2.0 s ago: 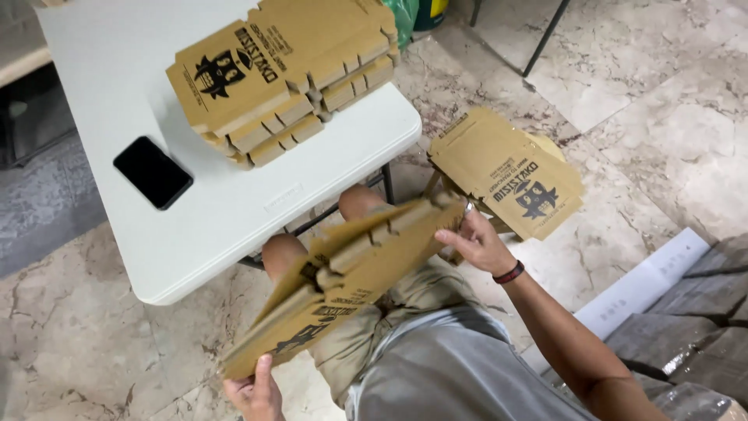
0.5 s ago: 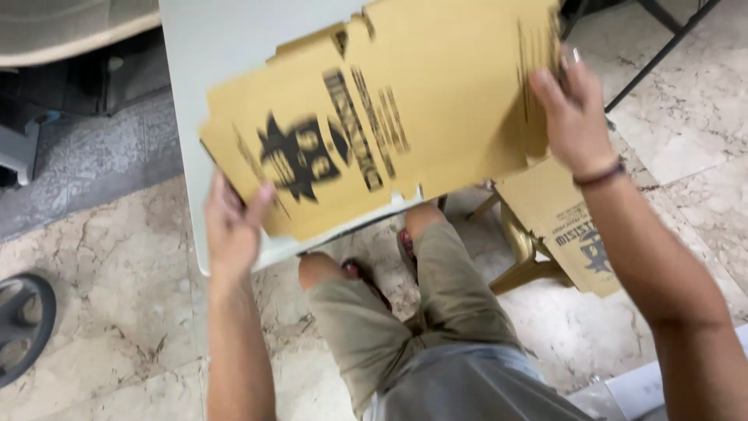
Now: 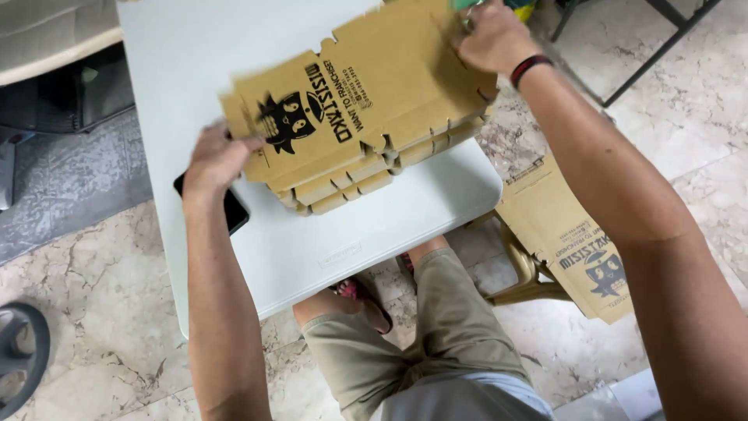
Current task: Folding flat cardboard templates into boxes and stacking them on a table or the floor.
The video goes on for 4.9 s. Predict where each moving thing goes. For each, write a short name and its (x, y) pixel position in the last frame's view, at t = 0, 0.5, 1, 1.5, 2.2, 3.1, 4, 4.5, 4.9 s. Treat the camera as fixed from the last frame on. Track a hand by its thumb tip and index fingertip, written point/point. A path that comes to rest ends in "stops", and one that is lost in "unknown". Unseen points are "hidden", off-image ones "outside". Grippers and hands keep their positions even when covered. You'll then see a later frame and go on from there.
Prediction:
bundle of flat printed cardboard templates: (360, 91) (367, 93) (363, 90) (359, 87) (372, 121) stops
bundle of flat printed cardboard templates: (569, 240) (569, 240) (569, 240) (569, 240) (578, 230) (567, 229) (569, 235) (564, 281) (561, 291)
left hand: (266, 139)/(233, 119) (299, 197)/(280, 164) (303, 192)/(289, 172) (295, 188)/(283, 175) (472, 346)/(475, 318) (507, 323)/(508, 301) (570, 282)/(561, 282) (531, 275)/(531, 283) (511, 278)/(494, 270)
right hand: (459, 34)/(459, 17) (504, 101)/(513, 85) (495, 105)/(521, 108) (487, 104)/(514, 102) (619, 255)/(644, 255) (564, 294)/(580, 266) (556, 304)/(571, 310) (609, 313)/(612, 317) (608, 311)/(610, 324)

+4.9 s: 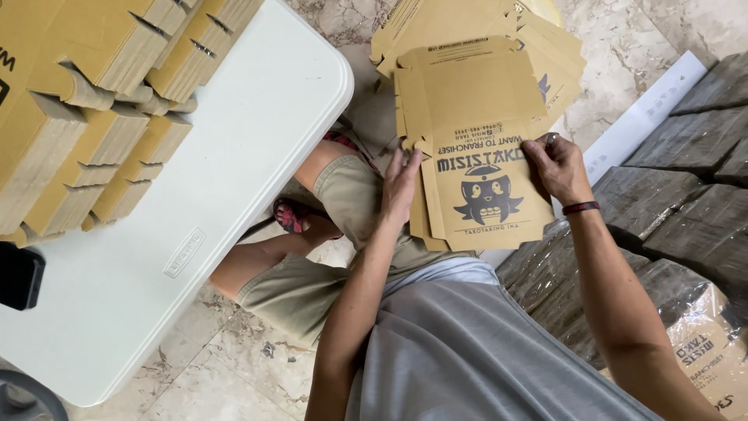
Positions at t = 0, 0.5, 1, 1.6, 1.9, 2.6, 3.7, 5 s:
bundle of flat printed cardboard templates: (473, 140) (407, 164) (398, 175) (415, 165) (438, 131) (430, 159) (404, 173) outside
left hand: (414, 154)/(399, 147) (413, 202)/(402, 195) (404, 215)/(395, 208) (417, 190)/(409, 227) (444, 137)/(445, 147) (417, 176)/(403, 184) (400, 201)/(395, 212) (61, 364)/(118, 328)
right hand: (525, 142)/(529, 154) (478, 138)/(499, 97) (498, 124)/(505, 132) (620, 34)/(643, 62) (477, 182)/(478, 183) (519, 124)/(511, 107) (541, 66)/(551, 79) (447, 75)/outside

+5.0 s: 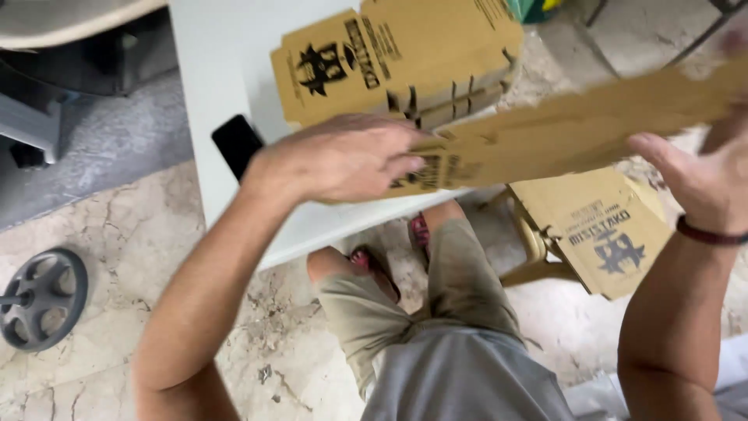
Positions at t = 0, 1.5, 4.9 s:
bundle of flat printed cardboard templates: (543, 138) (375, 27) (387, 39)
left hand: (410, 165)/(412, 176) (255, 49)/(239, 16) (219, 169)/(181, 157)
right hand: (634, 139)/(689, 61) outside (607, 238)/(634, 232)

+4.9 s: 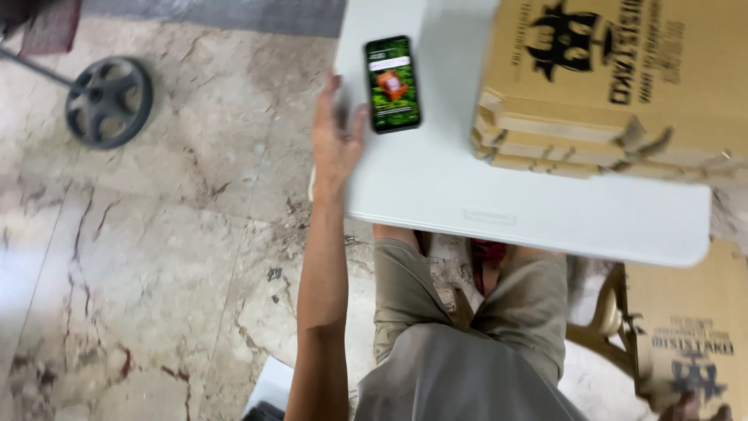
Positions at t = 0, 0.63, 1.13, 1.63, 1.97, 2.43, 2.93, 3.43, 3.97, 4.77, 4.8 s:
small pile of flat cardboard templates: (690, 327) (690, 327) (667, 322) (652, 317) (669, 312) (647, 304) (628, 315) (644, 317) (618, 270) stops
left hand: (363, 108)/(332, 74) (359, 118)/(329, 101) unknown
right hand: (695, 371)/(730, 383) (626, 346)/(653, 340) (689, 380)/(666, 407) (715, 391)/(683, 414) outside outside (735, 395)/(708, 406) outside outside outside outside

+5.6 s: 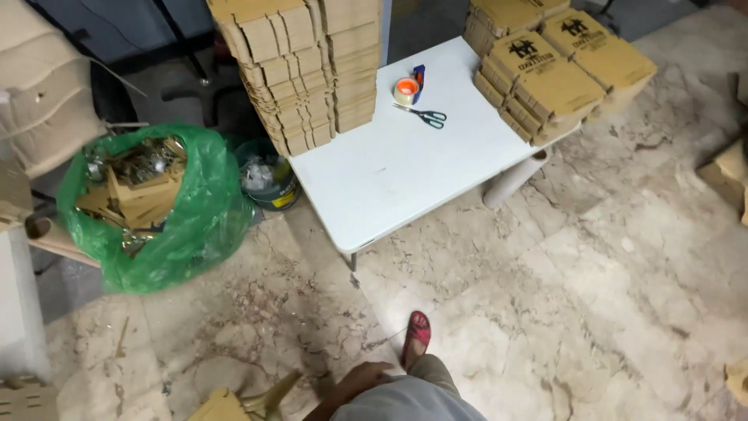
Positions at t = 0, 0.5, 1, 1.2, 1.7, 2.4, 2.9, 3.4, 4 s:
thick stack of flat cardboard templates: (292, 14) (292, 14) (292, 14) (292, 14) (303, 7) (304, 5) (307, 10) (304, 28) (297, 42)
left hand: (390, 371)/(395, 358) (361, 250)/(355, 242) (209, 6)/(192, 32) outside/(215, 25) outside/(215, 16) outside/(223, 7) outside/(219, 12) outside/(197, 13) (262, 23)/(271, 41)

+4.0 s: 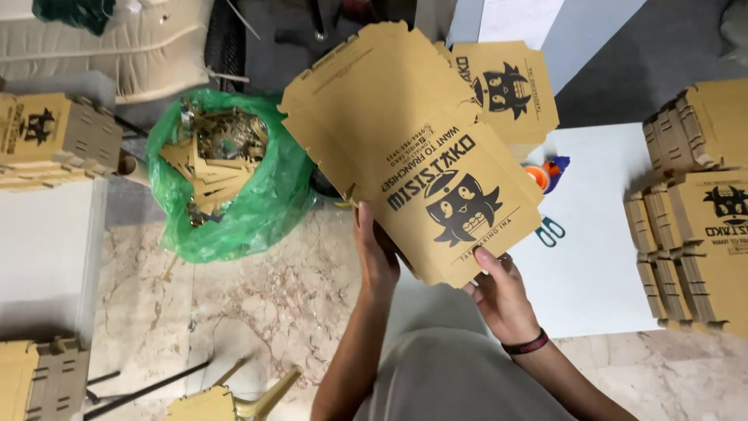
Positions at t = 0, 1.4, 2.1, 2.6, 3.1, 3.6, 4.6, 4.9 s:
thick stack of flat cardboard templates: (411, 154) outside outside outside outside outside outside hidden
left hand: (363, 183)/(373, 171) outside outside outside outside outside outside (327, 356)/(325, 334)
right hand: (478, 244)/(478, 247) outside/(352, 409) outside outside outside outside outside (441, 407)/(438, 403)

